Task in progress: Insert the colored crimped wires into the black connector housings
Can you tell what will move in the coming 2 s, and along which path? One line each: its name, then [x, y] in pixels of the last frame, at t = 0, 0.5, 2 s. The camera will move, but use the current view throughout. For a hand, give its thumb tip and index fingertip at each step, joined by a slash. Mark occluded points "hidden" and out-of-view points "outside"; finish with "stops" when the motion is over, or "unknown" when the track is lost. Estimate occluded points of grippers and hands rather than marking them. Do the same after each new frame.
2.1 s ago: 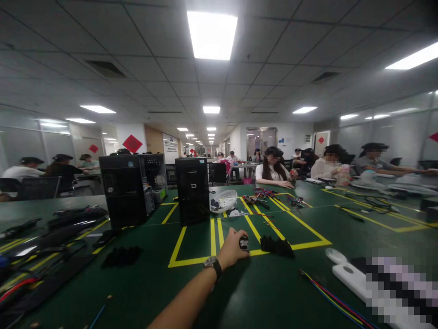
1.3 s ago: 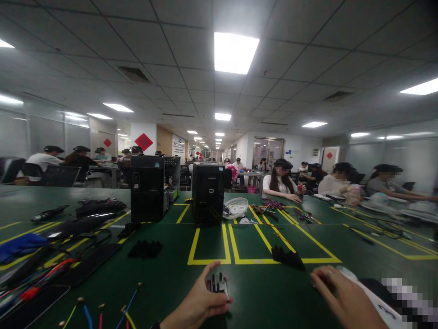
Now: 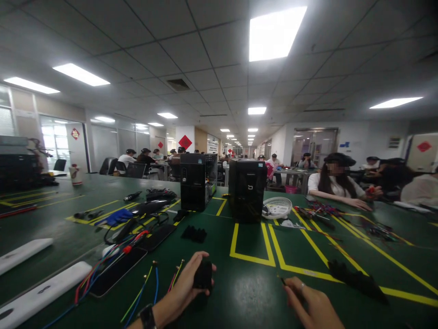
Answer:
black connector housing: [203, 275] [204, 249] [256, 262]
red crimped wire: [284, 283] [284, 280] [259, 289]
left hand: [203, 253]/[207, 254] [204, 234]/[205, 231] [250, 243]/[260, 247]
right hand: [287, 290]/[283, 291] [273, 268]/[271, 277] [259, 271]/[261, 289]

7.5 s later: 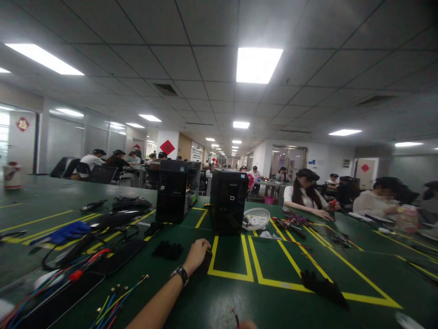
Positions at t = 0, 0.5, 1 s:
black connector housing: [205, 261] [198, 260] [193, 254]
left hand: [208, 243]/[210, 250] [207, 252]/[210, 247] [196, 259]/[198, 255]

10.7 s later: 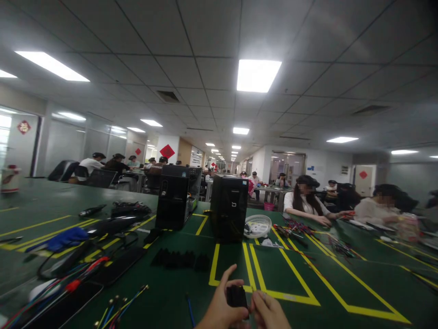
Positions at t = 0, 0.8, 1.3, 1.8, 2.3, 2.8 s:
black connector housing: [237, 298] [201, 288] [229, 304] [231, 308] stops
blue crimped wire: [255, 315] outside outside outside outside outside
left hand: [248, 313]/[234, 267] [203, 270]/[199, 262] [223, 280]/[227, 274] [226, 281]/[229, 274] [227, 285]/[234, 277] [232, 290]/[240, 284]
right hand: [253, 289]/[254, 305] [240, 301]/[236, 325] [240, 309]/outside [242, 311]/outside [237, 314]/outside [236, 317]/outside

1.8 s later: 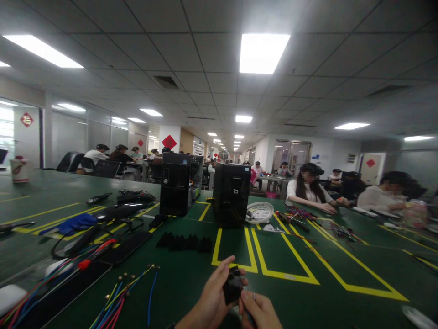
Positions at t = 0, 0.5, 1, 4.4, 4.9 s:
black connector housing: [233, 286] [233, 286] [234, 286] [251, 270] [252, 264]
left hand: [228, 263]/[231, 256] [229, 266]/[236, 259] [233, 270]/[242, 265] [251, 233]/[254, 238] [249, 236]/[253, 239]

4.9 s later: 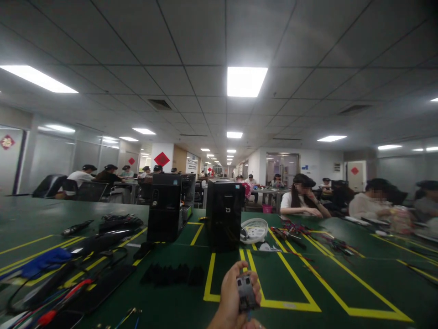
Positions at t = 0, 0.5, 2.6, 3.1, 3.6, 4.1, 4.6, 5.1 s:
black connector housing: [246, 292] [253, 281] [191, 263] hidden hidden hidden hidden hidden
blue crimped wire: hidden [258, 322] outside outside stops
bunch of colored crimped wires: [123, 321] [123, 321] hidden outside outside outside outside outside
left hand: [241, 259]/[245, 263] [249, 258]/[251, 258] [192, 257]/[198, 258] [97, 327]/outside outside outside outside outside

